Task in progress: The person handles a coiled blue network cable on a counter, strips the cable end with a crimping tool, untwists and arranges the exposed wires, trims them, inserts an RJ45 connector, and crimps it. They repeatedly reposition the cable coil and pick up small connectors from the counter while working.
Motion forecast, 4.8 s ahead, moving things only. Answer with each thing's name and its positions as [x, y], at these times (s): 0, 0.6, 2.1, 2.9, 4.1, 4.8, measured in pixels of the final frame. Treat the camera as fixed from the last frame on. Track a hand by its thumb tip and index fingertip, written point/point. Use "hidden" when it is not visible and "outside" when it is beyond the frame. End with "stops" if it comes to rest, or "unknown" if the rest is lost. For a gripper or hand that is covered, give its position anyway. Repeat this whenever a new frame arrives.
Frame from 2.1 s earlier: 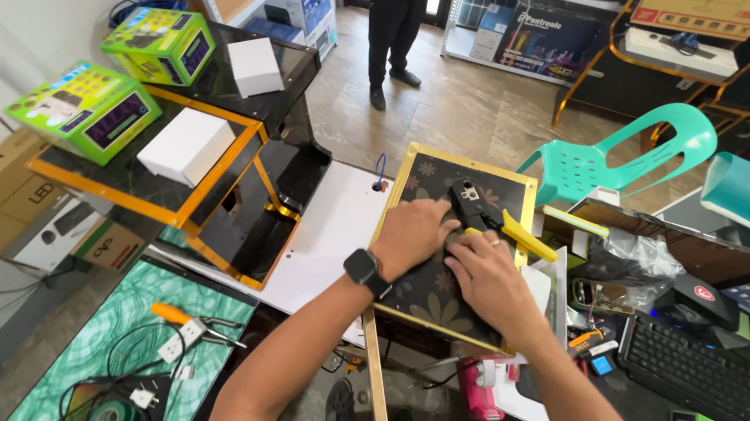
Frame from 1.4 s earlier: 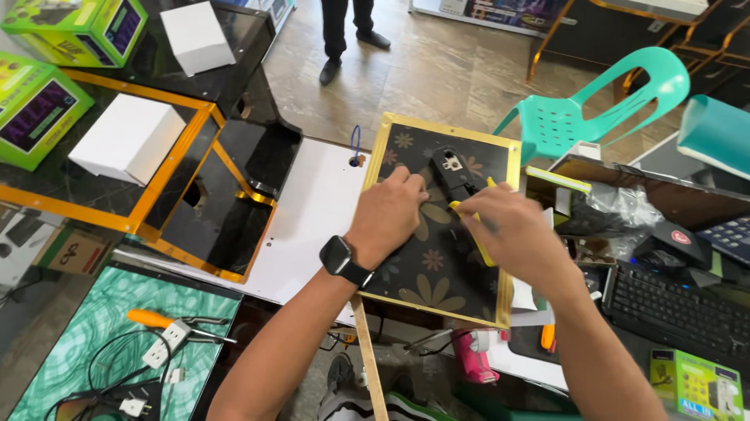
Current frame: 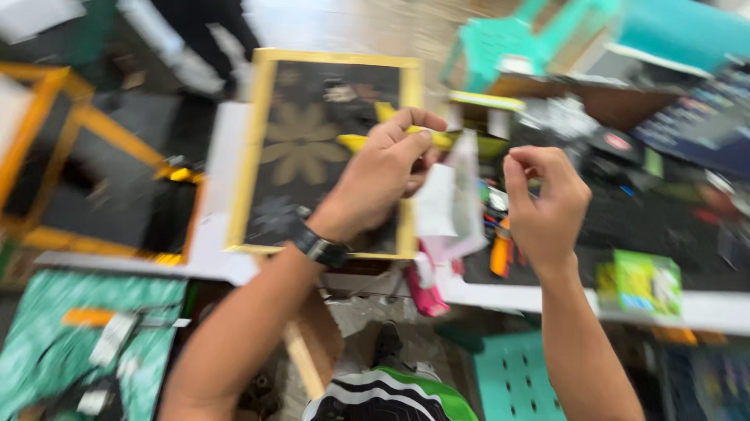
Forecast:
coiled blue network cable: hidden hidden hidden outside [195, 129] outside
coiled black cable: hidden hidden hidden [312, 43] [318, 123] [287, 158]
left hand: [428, 137]/[441, 132] [45, 172]/[53, 161] outside outside [224, 209]/[230, 199] outside
right hand: [501, 159]/[509, 150] [156, 200]/[138, 183] [92, 190]/[74, 162] [341, 7]/[288, 16] [288, 135]/[300, 102] [224, 104]/[229, 110]

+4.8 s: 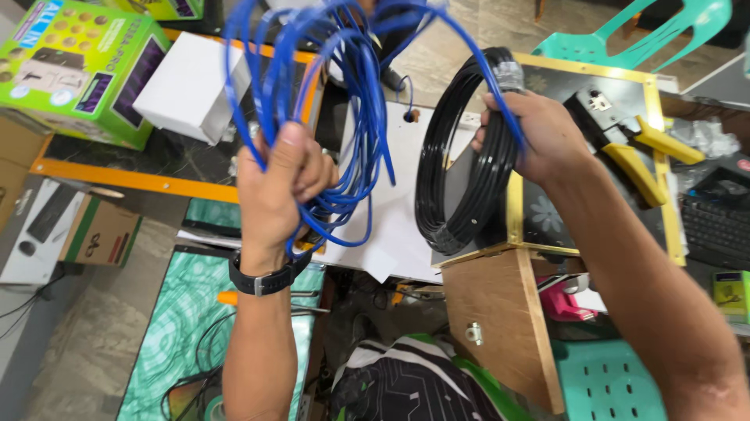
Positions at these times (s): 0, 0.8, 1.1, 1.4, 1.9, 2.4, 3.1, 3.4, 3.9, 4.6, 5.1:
crimping tool with yellow handles: [619, 137] [619, 137] [619, 137] [619, 137] [619, 137] [619, 137] [619, 137] [619, 137] [619, 137] [628, 138] [637, 130]
coiled blue network cable: [316, 123] [298, 142] [299, 147] [321, 148] [539, 105] [612, 142] [577, 166] stops
coiled black cable: [466, 152] [414, 180] [415, 187] [377, 190] stops
left hand: [293, 126]/[302, 163] [213, 123]/[255, 160] [215, 132]/[258, 168] [236, 110]/[276, 153] outside/[492, 25] [558, 111]/[556, 134] [507, 127]/[470, 89] [586, 199]/[575, 160] [537, 90]/[575, 83] [482, 128]/[518, 117] [536, 101]/[585, 86]
right hand: [492, 95]/[484, 101] [400, 119]/[396, 140] [401, 107]/[390, 129] [427, 103]/[416, 102] [626, 91]/[600, 71] [697, 150]/[680, 142] [661, 132]/[649, 105] [653, 131]/[649, 100] [640, 110]/[685, 84] [669, 155]/[677, 125] [666, 130]/[666, 119]

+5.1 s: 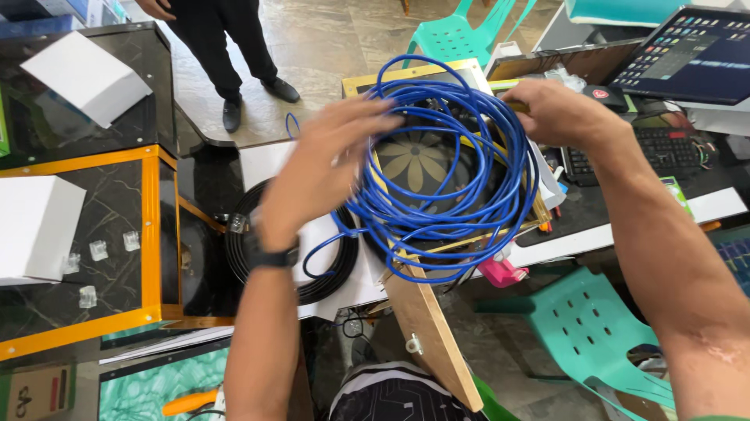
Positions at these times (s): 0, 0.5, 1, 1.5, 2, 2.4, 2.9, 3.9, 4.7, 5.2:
crimping tool with yellow handles: [480, 123] [500, 107] [598, 74] [469, 115] [475, 119] [474, 129] [432, 148] [424, 158] [425, 186] [449, 166]
coiled blue network cable: [439, 170] [442, 173] [435, 171] [430, 176] [430, 179] [432, 180] [432, 178] [430, 173] [424, 174] [427, 181]
left hand: [366, 142]/[396, 121] [453, 168]/[469, 138] [367, 118]/[379, 80] [316, 145]/[325, 127] [446, 132]/[452, 119] [447, 138]/[452, 122] [418, 151]/[417, 146] [412, 162]/[411, 151] [418, 192]/[419, 162] [419, 177]/[426, 161]
right hand: [503, 115]/[501, 104] [554, 102]/[544, 80] [637, 99]/[561, 92] [467, 167]/[440, 125] [477, 184]/[438, 134] [460, 197]/[430, 144] [439, 187]/[443, 115] [437, 181]/[440, 125] [473, 181]/[453, 129] [462, 207]/[459, 130]

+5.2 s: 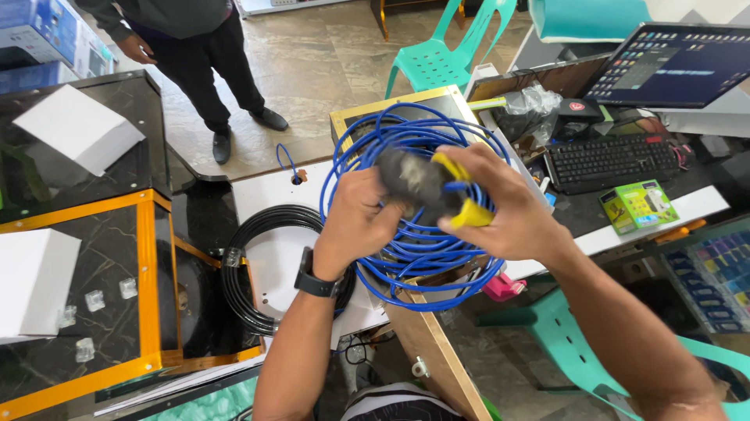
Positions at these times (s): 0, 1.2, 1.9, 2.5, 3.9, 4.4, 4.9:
crimping tool with yellow handles: [439, 191] [463, 170] stops
coiled blue network cable: [420, 206] [423, 212] [427, 217] [431, 216] [444, 210] [454, 205] [448, 210]
short piece of blue cable jacket: hidden hidden hidden hidden [600, 158] [581, 181] hidden
left hand: [411, 203]/[416, 187] [455, 243]/[465, 233] [436, 213]/[442, 211] [457, 214]/[447, 197] [477, 225]/[512, 184] [484, 211]/[478, 187] [473, 214]/[465, 207]
right hand: [455, 229]/[445, 157] [425, 171]/[432, 192] [456, 189]/[454, 204] [456, 172]/[447, 184] [598, 166]/[602, 149] [584, 180]/[583, 170] [536, 177]/[534, 170]

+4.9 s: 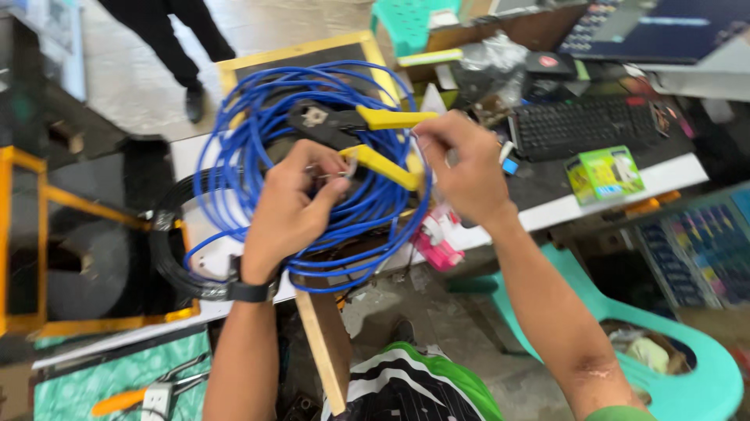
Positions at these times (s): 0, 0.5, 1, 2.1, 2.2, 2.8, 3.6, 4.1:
crimping tool with yellow handles: [349, 131] [349, 131] [349, 131] [349, 131] [349, 131] [357, 132] [359, 118] [320, 195]
coiled blue network cable: [313, 175] [311, 176] [318, 181] [312, 184] [313, 185] [309, 186] stops
left hand: [343, 180]/[333, 172] [338, 178]/[321, 172] [331, 189]/[341, 136] [344, 190]/[317, 121] [345, 192]/[323, 124] [338, 183]/[312, 149] [330, 177]/[325, 163] [313, 183]/[303, 184]
right hand: [423, 140]/[420, 132] [354, 168]/[356, 146] [353, 172]/[357, 158] [367, 138]/[358, 133] [355, 149]/[346, 139] [358, 157]/[363, 116] [381, 177]/[366, 72] [363, 225]/[309, 144]

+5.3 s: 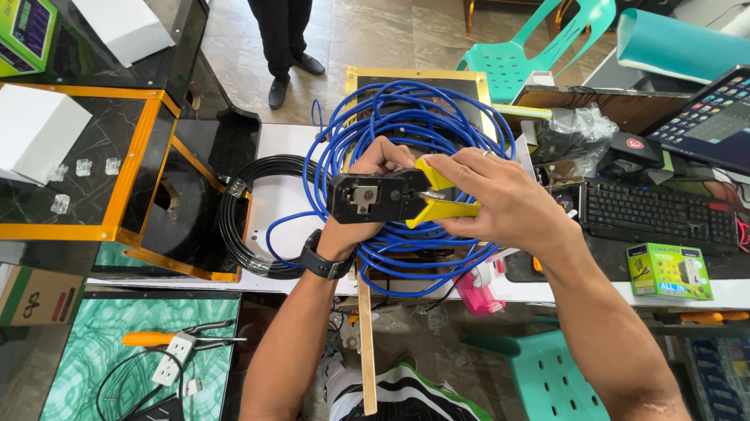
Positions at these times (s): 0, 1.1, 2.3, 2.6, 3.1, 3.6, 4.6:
crimping tool with yellow handles: [404, 195] [407, 195] [473, 121] [448, 168] [437, 163] stops
left hand: [416, 183]/[407, 170] [408, 181]/[408, 174] [392, 166]/[395, 156] [407, 182]/[396, 171] [422, 191]/[409, 148] [420, 192]/[404, 152] [430, 193]/[431, 148]
right hand: [446, 223]/[427, 156] [434, 238]/[432, 156] [468, 189]/[485, 118] [466, 208]/[477, 137] [441, 176]/[426, 153] [447, 220]/[440, 212] [474, 192]/[463, 184]

